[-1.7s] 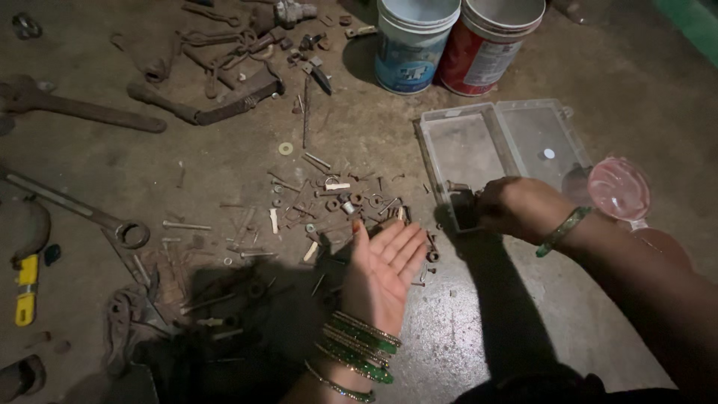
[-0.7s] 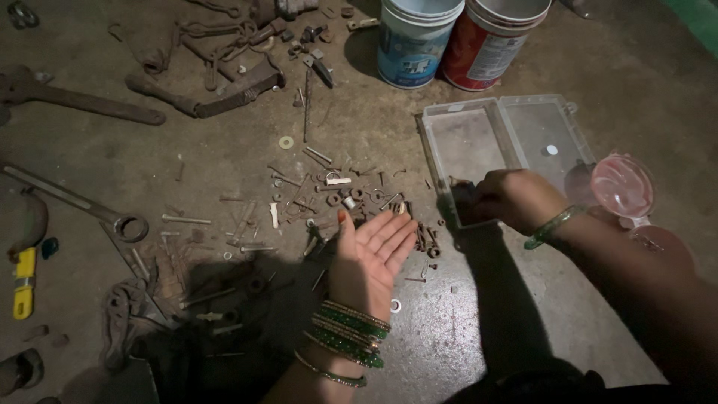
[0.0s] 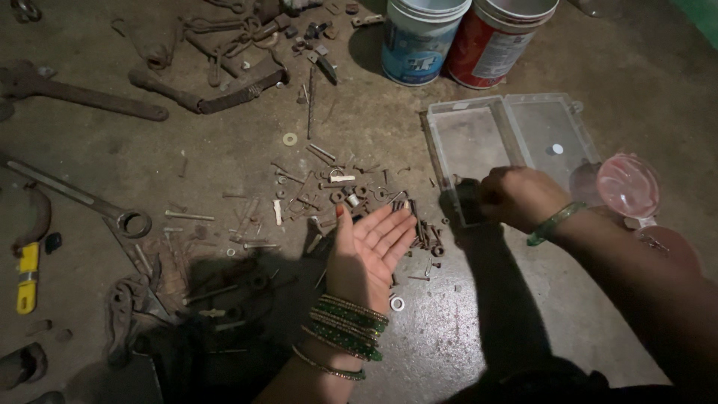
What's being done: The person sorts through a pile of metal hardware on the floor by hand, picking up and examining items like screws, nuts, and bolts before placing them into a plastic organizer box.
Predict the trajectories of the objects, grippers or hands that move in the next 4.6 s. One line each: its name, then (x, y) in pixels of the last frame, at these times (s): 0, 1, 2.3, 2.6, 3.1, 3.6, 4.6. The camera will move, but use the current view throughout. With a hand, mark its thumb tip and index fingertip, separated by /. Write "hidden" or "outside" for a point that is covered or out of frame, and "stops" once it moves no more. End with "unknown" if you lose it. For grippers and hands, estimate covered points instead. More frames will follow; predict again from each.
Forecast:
short thick hex bolt: (466, 182) (464, 184) (441, 201) stops
left hand: (336, 207)/(388, 208) (333, 206)/(385, 208) (174, 227)/(182, 225) (229, 228)/(241, 229) (158, 248)/(167, 244) (176, 248)/(185, 238) (234, 213)/(237, 210)
right hand: (483, 209)/(484, 200) (472, 215)/(470, 209) (306, 243)/(300, 231) (262, 256)/(256, 247) (230, 250)/(222, 244) (222, 234)/(218, 228) (312, 208)/(294, 191)

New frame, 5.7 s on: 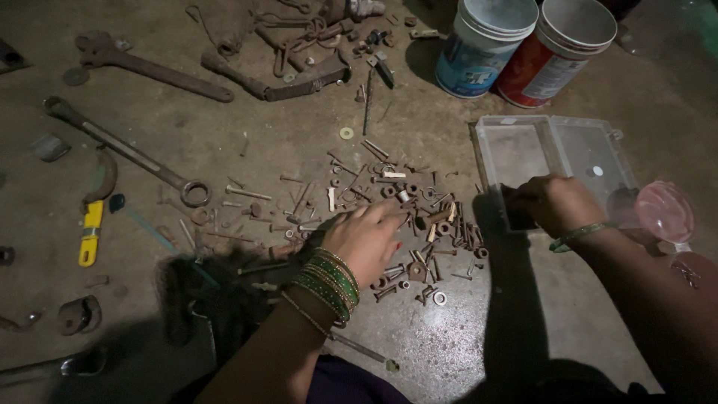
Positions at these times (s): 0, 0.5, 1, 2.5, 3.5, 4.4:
left hand: (394, 245)/(397, 218) (393, 243)/(397, 219) (390, 241)/(388, 223) (356, 230)/(366, 210) (359, 226)/(359, 210) (278, 194)/(292, 182)
right hand: (519, 202)/(512, 196) (537, 205)/(516, 196) (538, 202)/(519, 195) (432, 212)/(427, 204) (428, 204)/(413, 205) (384, 206)/(379, 198)

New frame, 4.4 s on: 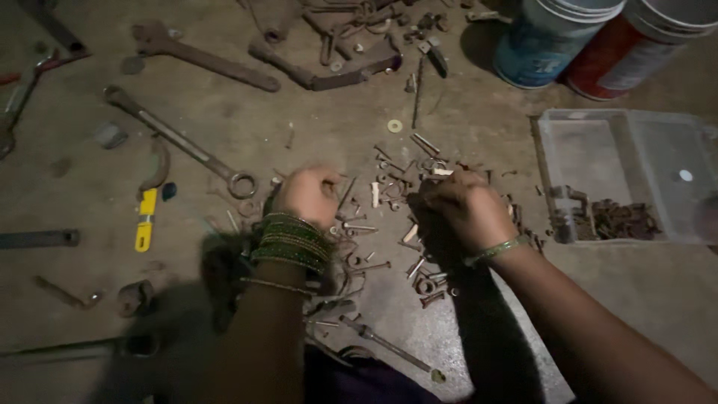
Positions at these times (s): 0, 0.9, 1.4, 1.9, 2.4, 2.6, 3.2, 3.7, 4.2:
small thin rusty screw: hidden hidden hidden hidden hidden (347, 181) (336, 158) (318, 166) hidden
left hand: (325, 187)/(339, 175) (316, 187)/(326, 178) (299, 168)/(305, 165) (295, 168)/(298, 166) (342, 203)/(326, 183) (332, 197)/(325, 183) (321, 163)/(326, 157) (299, 158)/(305, 158) (272, 160)/(275, 158)
right hand: (435, 205)/(430, 196) (364, 196)/(356, 190) (354, 179)/(334, 174) (350, 179)/(344, 177) (356, 187)/(348, 181) (359, 179)/(353, 168) (343, 164)/(341, 164) (333, 173)/(325, 171) (344, 183)/(324, 172)

